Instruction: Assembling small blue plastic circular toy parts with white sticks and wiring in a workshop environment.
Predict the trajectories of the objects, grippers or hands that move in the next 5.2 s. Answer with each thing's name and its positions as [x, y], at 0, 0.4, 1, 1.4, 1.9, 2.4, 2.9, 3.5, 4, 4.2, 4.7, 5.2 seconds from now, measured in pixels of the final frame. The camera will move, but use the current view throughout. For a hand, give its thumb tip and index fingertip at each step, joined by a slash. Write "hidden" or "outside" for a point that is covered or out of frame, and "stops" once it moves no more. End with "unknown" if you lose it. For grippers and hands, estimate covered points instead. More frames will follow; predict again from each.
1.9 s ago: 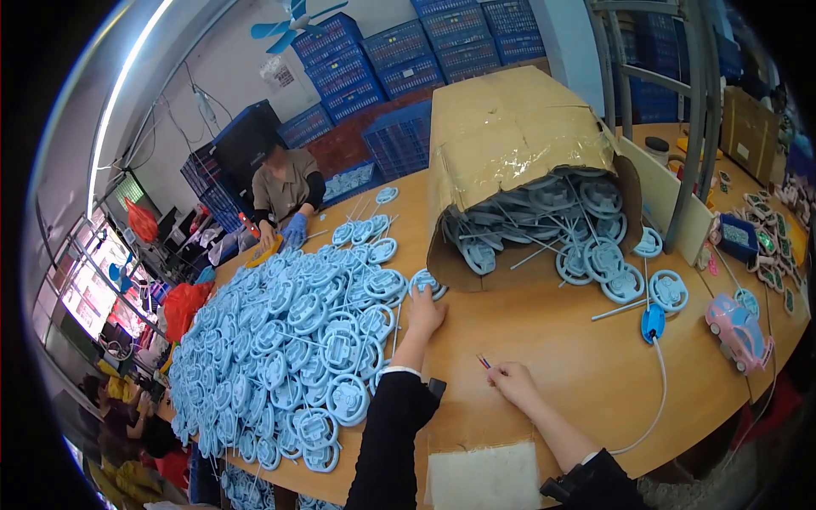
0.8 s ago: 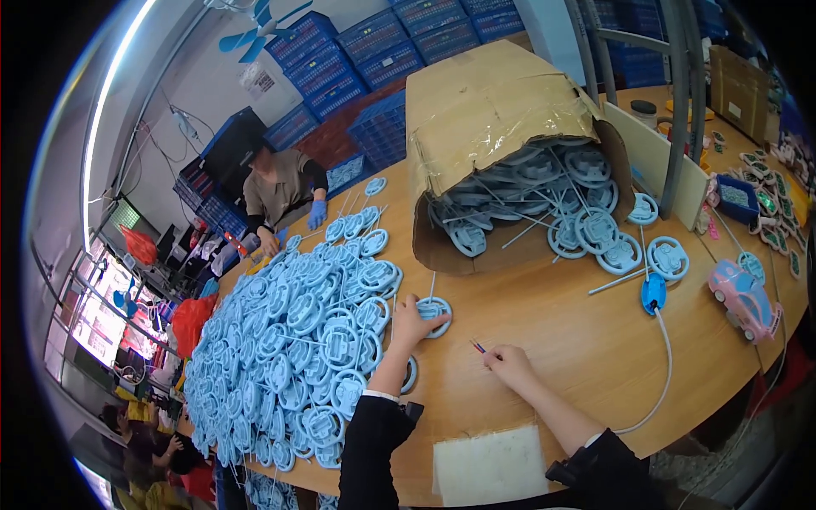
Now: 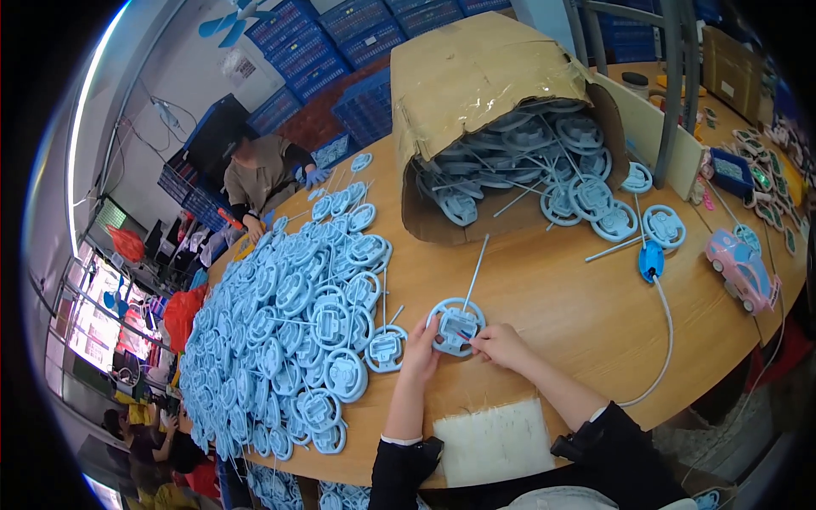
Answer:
test probe cable with red and black tips: [471, 340] [469, 341] [465, 342] [469, 338] [455, 336] [455, 337] [454, 333] [457, 331] [463, 329] [452, 336] [475, 334] [478, 327]
blue steering-wheel remote with antenna: [456, 326] [459, 329] [457, 331] [452, 330] [447, 325] [446, 325] [447, 322] [450, 320] [455, 317] [439, 322] [415, 327] [376, 382]
left hand: [432, 317]/[442, 311] [437, 318]/[444, 312] [438, 319]/[443, 311] [435, 319]/[437, 315] [426, 314]/[436, 314] [423, 315]/[432, 314] [424, 315]/[441, 312] [422, 316]/[443, 313] [428, 316]/[447, 315] [423, 321]/[437, 313] [401, 332]/[411, 332] [375, 410]/[368, 384]
right hand: [471, 341]/[476, 351] [471, 343]/[477, 354] [468, 344]/[476, 355] [461, 342]/[466, 351] [456, 340]/[463, 347] [455, 342]/[461, 347] [458, 336]/[461, 342] [457, 335]/[462, 341] [462, 331]/[465, 340] [452, 335]/[457, 345] [478, 338]/[479, 349] [483, 331]/[484, 342]

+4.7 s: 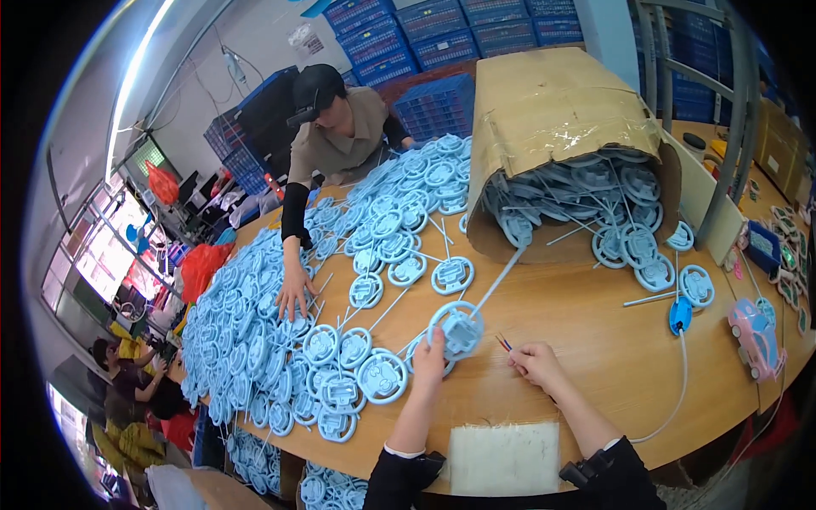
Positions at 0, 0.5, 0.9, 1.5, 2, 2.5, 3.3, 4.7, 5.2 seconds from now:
test probe cable with red and black tips: [510, 351] [514, 345] [520, 344] [523, 350] [521, 349] [519, 344] [518, 345] [526, 345] [540, 331]
blue steering-wheel remote with antenna: [455, 331] [421, 376] [397, 346] [364, 241] hidden hidden hidden hidden hidden
blue steering-wheel remote with antenna: [431, 352] [431, 352] [431, 352] [431, 352] [431, 352] [436, 347] [359, 333] stops
blue steering-wheel remote with antenna: [383, 376] [383, 376] [383, 376] [383, 376] [383, 376] [397, 352] [352, 391] [318, 380] [282, 398]
left hand: [440, 334]/[449, 336] [411, 404]/[411, 376] [396, 362]/[391, 341] [372, 248]/[370, 231] [413, 266]/[393, 247] [451, 365]/[425, 327] [392, 405]/[344, 376] [345, 387]/[309, 372] [292, 445]/[267, 448]
right hand: [512, 354]/[511, 365] [518, 349]/[517, 360] [523, 349]/[522, 359] [526, 353]/[525, 365] [525, 354]/[524, 365] [522, 349]/[522, 361] [522, 349]/[522, 361] [530, 344]/[531, 357] [544, 330]/[546, 341]

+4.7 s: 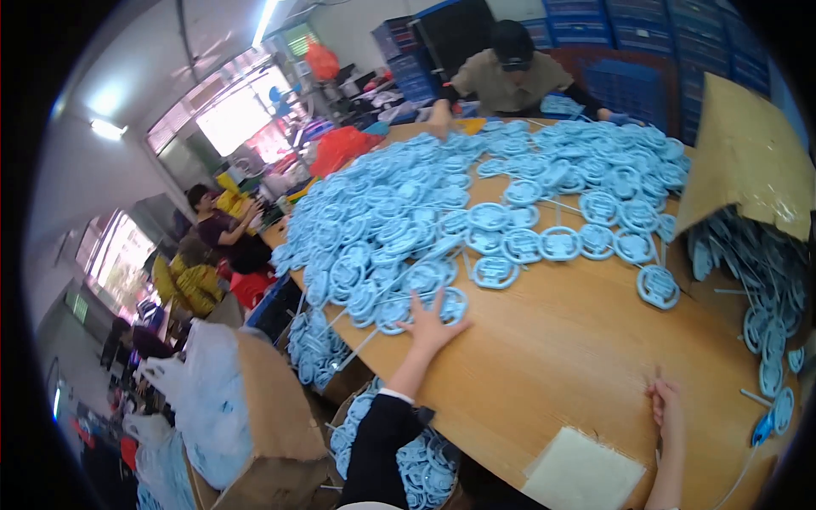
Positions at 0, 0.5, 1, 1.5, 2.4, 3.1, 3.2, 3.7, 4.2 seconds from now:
test probe cable with red and black tips: [659, 380] [676, 373] [682, 375] [673, 377] [678, 376] [680, 381] [680, 379] [676, 381] [670, 383]
blue steering-wheel remote with antenna: [445, 306] [400, 309] [430, 310] [470, 288] stops
left hand: [471, 327]/[440, 293] [382, 360]/[353, 351] [439, 304]/[400, 271] [484, 275]/[440, 242] [425, 300]/[404, 266] [366, 286]/[343, 275] [367, 284]/[345, 273] [367, 286]/[336, 275] [445, 297]/[423, 257]
right hand: [663, 380]/[657, 394] [680, 374]/[674, 385] [685, 376]/[679, 388] [684, 360]/[678, 371] [683, 376]/[677, 388] [685, 379]/[679, 393] [686, 379]/[680, 393] [681, 381]/[675, 393] [677, 385]/[670, 398]

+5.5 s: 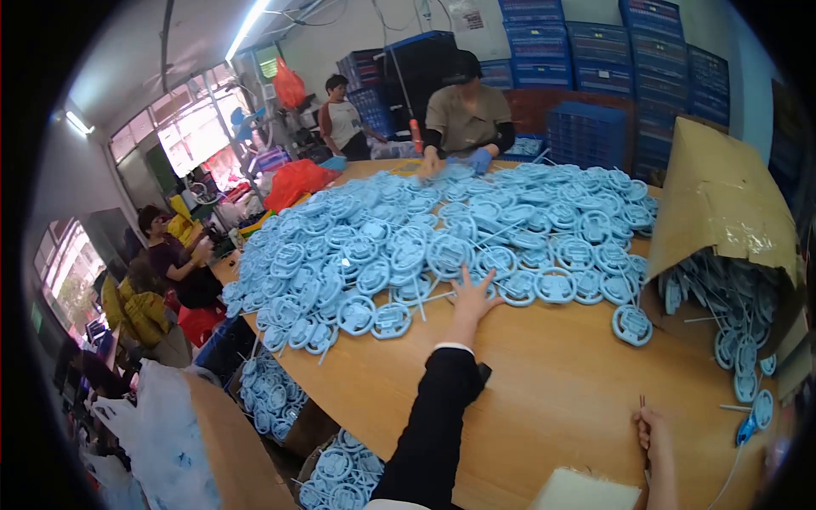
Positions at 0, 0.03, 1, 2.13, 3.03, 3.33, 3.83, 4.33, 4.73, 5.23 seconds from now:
test probe cable with red and black tips: [643, 407] [642, 406] [719, 383] [637, 414] [639, 412] [640, 413] [633, 417] [620, 427] [622, 426] [616, 426]
blue steering-wheel remote with antenna: [632, 325] [632, 325] [627, 322] [509, 343] [487, 215] [483, 196] [617, 378] [621, 406] stops
blue steering-wheel remote with antenna: hidden hidden hidden [576, 319] [494, 277] [503, 292] stops
left hand: [506, 305]/[496, 272] [504, 304]/[494, 271] [628, 322]/[605, 304] [494, 331]/[495, 325] [496, 229]/[497, 223] [482, 206]/[479, 204] [599, 360]/[605, 361] [609, 387]/[612, 387] [611, 390]/[615, 392] [607, 390]/[611, 396]
right hand: [649, 410]/[643, 421] [647, 410]/[641, 420] [718, 388]/[709, 391] [638, 421]/[628, 429] [640, 420]/[632, 428] [640, 419]/[632, 429] [635, 424]/[625, 438] [624, 430]/[616, 447] stops

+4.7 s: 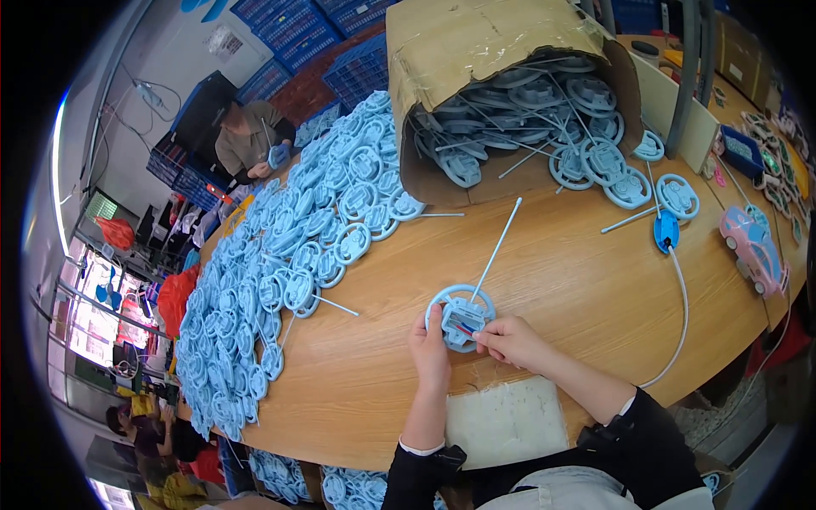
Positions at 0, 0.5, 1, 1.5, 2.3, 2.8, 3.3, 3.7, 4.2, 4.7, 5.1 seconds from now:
test probe cable with red and black tips: [471, 333] [468, 334] [461, 333] [462, 333] [466, 323] [461, 326] [485, 325] [482, 325] [477, 332] [477, 314] [477, 325]
blue steering-wheel remote with antenna: [460, 317] [460, 319] [453, 319] [452, 319] [460, 309] [447, 311] [317, 315] hidden hidden hidden hidden
blue steering-wheel remote with antenna: [462, 168] [462, 168] [462, 168] [462, 168] [462, 168] [462, 168] [462, 168] [462, 168] [456, 174] [443, 293] [468, 311]
left hand: [434, 307]/[445, 304] [433, 309]/[446, 310] [427, 310]/[441, 308] [424, 308]/[437, 307] [432, 309]/[444, 297] [427, 314]/[434, 303] [296, 319]/[308, 307] [317, 240]/[311, 241] [462, 173]/[447, 179] [421, 297]/[424, 290] [442, 312]/[453, 305]
right hand: [476, 337]/[485, 354] [473, 338]/[483, 352] [463, 335]/[466, 340] [464, 335]/[470, 345] [466, 326]/[473, 337] [462, 329]/[466, 338] [490, 333]/[493, 342] [486, 329]/[488, 339] [481, 331]/[485, 338] [483, 321]/[487, 334] [481, 329]/[487, 345]

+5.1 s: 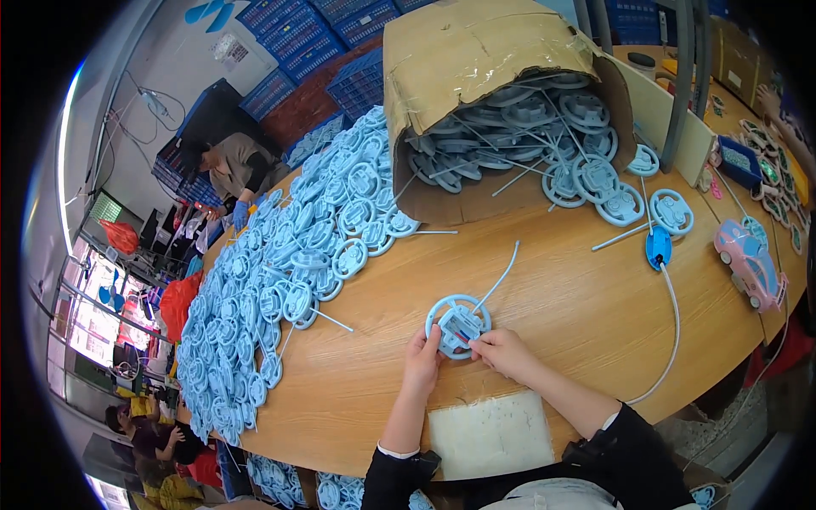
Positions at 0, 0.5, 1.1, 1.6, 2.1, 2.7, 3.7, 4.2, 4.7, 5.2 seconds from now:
test probe cable with red and black tips: [468, 340] [469, 339] [470, 340] [473, 340] [456, 336] [454, 336] [461, 334] [446, 328] [456, 333] [458, 333]
blue steering-wheel remote with antenna: [458, 326] [460, 324] [459, 324] [466, 324] hidden hidden hidden hidden hidden [435, 318]
right hand: [471, 344]/[477, 360] [474, 342]/[479, 358] [473, 341]/[479, 358] [476, 340]/[481, 356] [457, 337]/[464, 354] [453, 337]/[461, 354] [459, 341]/[450, 317] [447, 327]/[452, 339] [455, 338]/[454, 336] [453, 338]/[457, 348]

